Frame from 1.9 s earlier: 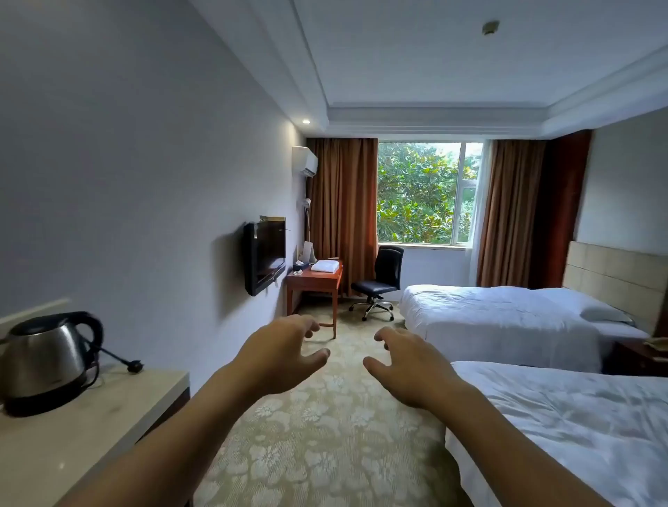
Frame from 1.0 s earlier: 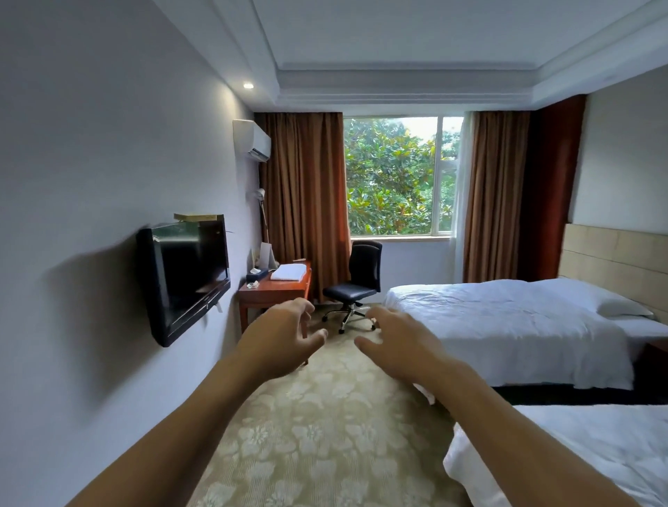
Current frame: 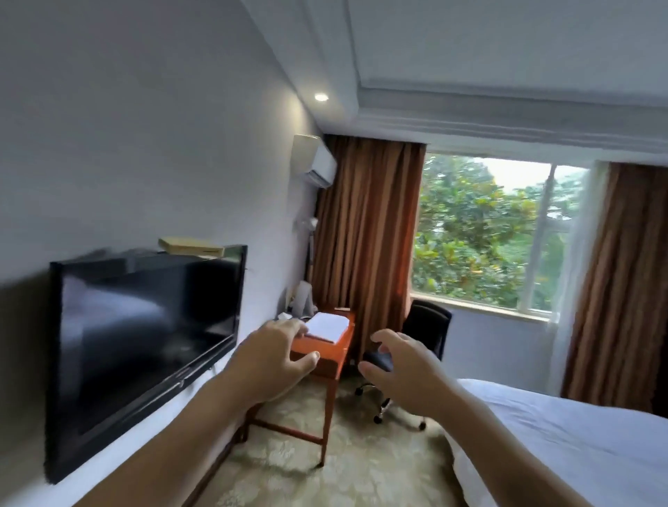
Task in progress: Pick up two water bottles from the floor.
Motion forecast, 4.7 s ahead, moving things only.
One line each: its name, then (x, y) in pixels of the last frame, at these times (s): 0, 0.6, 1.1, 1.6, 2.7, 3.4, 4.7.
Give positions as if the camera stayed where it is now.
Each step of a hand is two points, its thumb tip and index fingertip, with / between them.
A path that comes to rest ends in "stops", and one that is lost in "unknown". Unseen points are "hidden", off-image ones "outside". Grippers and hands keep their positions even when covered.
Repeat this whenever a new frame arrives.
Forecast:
left hand: (314, 352)/(305, 328) (12, 379)/outside unknown
right hand: (351, 360)/(361, 335) (32, 359)/(28, 332) unknown

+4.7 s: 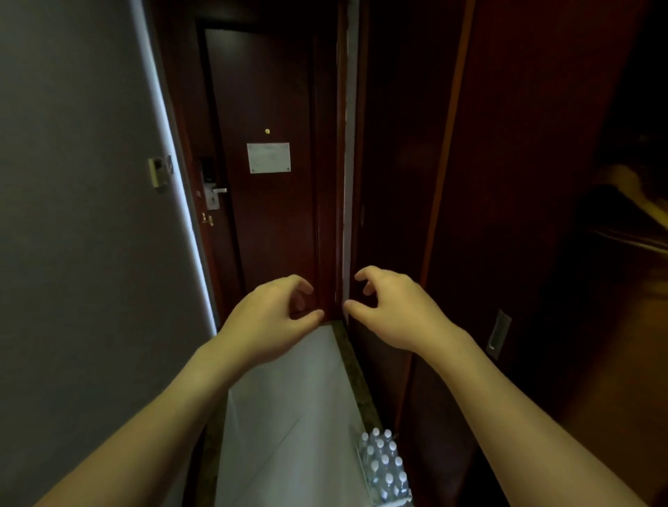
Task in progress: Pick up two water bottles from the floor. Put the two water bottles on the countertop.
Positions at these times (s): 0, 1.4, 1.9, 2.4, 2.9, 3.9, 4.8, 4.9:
clear water bottle with white cap, 无界 label: (375, 474) (375, 474) (373, 474) (386, 374) (394, 249) (611, 204) hidden hidden
clear water bottle with white cap, 美好 label: (388, 488) (388, 488) (385, 485) (400, 383) (417, 254) outside hidden hidden
left hand: (325, 311)/(315, 288) (377, 471)/(378, 455) (380, 482)/(378, 467) (393, 374)/(396, 369) (407, 238)/(412, 244) (664, 188)/outside unknown
right hand: (342, 298)/(353, 268) (380, 475)/(391, 467) (377, 482)/(388, 480) (392, 376)/(402, 376) (415, 239)/(418, 242) outside unknown

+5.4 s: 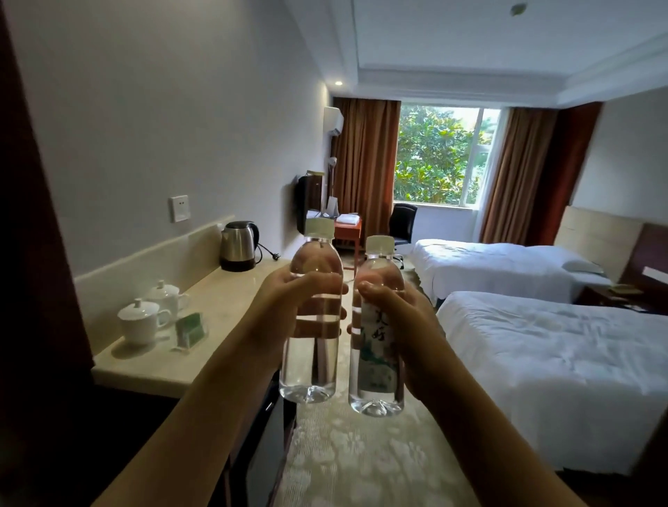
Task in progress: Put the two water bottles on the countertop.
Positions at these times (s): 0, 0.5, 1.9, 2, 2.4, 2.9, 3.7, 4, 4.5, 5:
clear water bottle with white cap, 无界 label: (312, 314) (350, 250) (227, 244) (226, 252) (229, 264) (219, 271) (202, 268) stops
clear water bottle with white cap, 美好 label: (377, 328) (381, 252) (237, 237) (235, 243) (234, 255) (227, 260) (211, 259) stops
left hand: (340, 282)/(340, 279) (365, 231)/(364, 229) (231, 246)/(216, 241) (229, 255)/(212, 250) (231, 266)/(213, 266) (231, 280)/(212, 280) (213, 280)/(197, 279) (212, 283)/(193, 282) stops
right hand: (358, 290)/(357, 290) (375, 230)/(370, 233) (231, 243)/(218, 238) (229, 250)/(216, 245) (229, 266)/(216, 261) (229, 285)/(218, 271) (213, 283)/(204, 273) stops

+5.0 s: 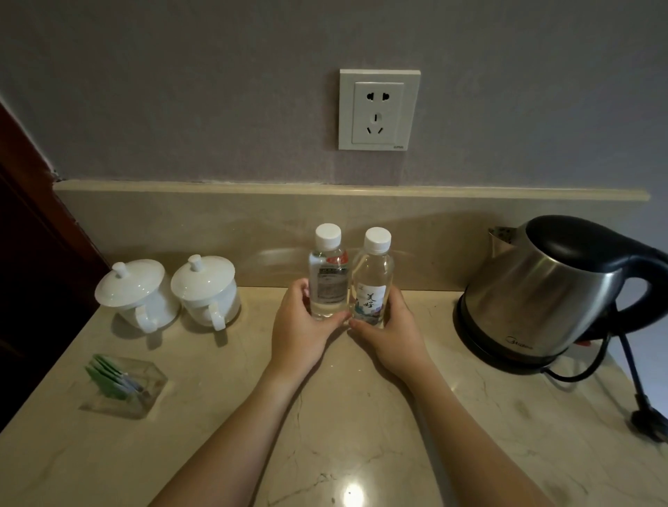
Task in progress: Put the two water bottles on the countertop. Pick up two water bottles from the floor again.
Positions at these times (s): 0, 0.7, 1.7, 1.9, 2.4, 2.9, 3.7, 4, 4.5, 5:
clear water bottle with white cap, 无界 label: (329, 274) (321, 270) (322, 263) (322, 263) (322, 264) (317, 267) stops
clear water bottle with white cap, 美好 label: (372, 278) (371, 272) (368, 263) (368, 263) (368, 265) (361, 279) stops
left hand: (347, 316)/(317, 286) (342, 311)/(314, 283) (335, 304)/(320, 279) (336, 303)/(321, 276) (339, 305)/(315, 273) (70, 436)/(53, 420) unknown
right hand: (348, 325)/(366, 289) (355, 319)/(367, 295) (352, 307)/(369, 282) (352, 307)/(369, 281) (348, 308)/(368, 279) (154, 436)/(166, 406) unknown

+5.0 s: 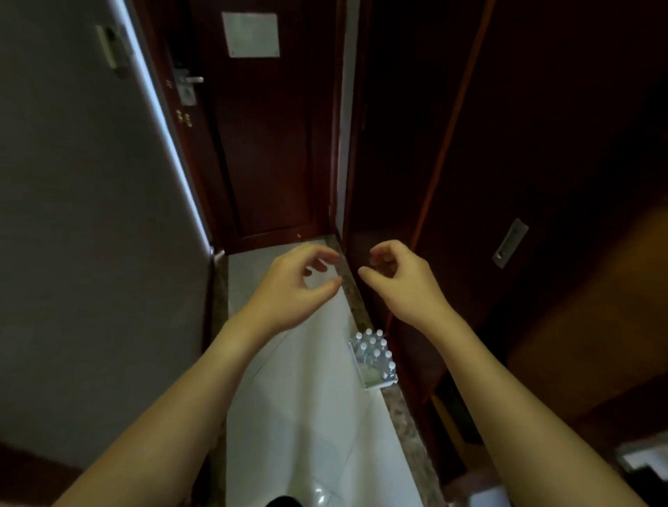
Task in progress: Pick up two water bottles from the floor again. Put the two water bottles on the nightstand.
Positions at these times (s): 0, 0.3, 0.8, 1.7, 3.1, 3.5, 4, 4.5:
clear water bottle with white cap, 无界 label: (363, 351) (363, 351) (363, 351) (364, 353) outside hidden hidden hidden
clear water bottle with white cap, 美好 label: (376, 358) (376, 358) (376, 358) (373, 354) outside hidden hidden hidden
left hand: (337, 280)/(340, 260) (361, 250)/(363, 235) (367, 296)/(366, 286) (368, 356)/(367, 346) outside unknown
right hand: (359, 267)/(368, 252) (377, 240)/(383, 230) (388, 288)/(392, 285) (369, 356)/(377, 350) outside unknown

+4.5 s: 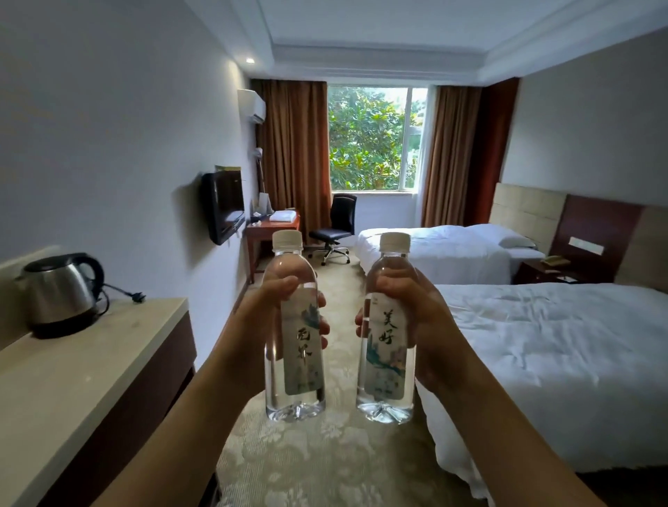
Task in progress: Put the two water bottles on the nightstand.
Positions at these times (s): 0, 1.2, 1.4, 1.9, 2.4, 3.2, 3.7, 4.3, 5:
clear water bottle with white cap, 无界 label: (292, 329) (307, 199) (312, 198) (323, 184) (324, 183) (384, 181) (410, 176) (454, 183) (506, 186)
clear water bottle with white cap, 美好 label: (388, 330) (338, 203) (339, 201) (344, 188) (341, 186) (402, 185) (421, 183) (463, 188) (516, 192)
left hand: (303, 286)/(318, 279) (311, 188)/(313, 187) (316, 187)/(318, 187) (327, 177)/(326, 177) (328, 175)/(328, 175) (387, 176)/(390, 176) (411, 173)/(416, 173) (457, 180)/(460, 179) (511, 183)/(513, 182)
right hand: (378, 280)/(370, 273) (330, 187)/(331, 188) (332, 186)/(333, 186) (339, 177)/(340, 178) (337, 175)/(338, 175) (397, 175)/(399, 175) (418, 175)/(421, 175) (462, 181)/(463, 181) (515, 185)/(519, 185)

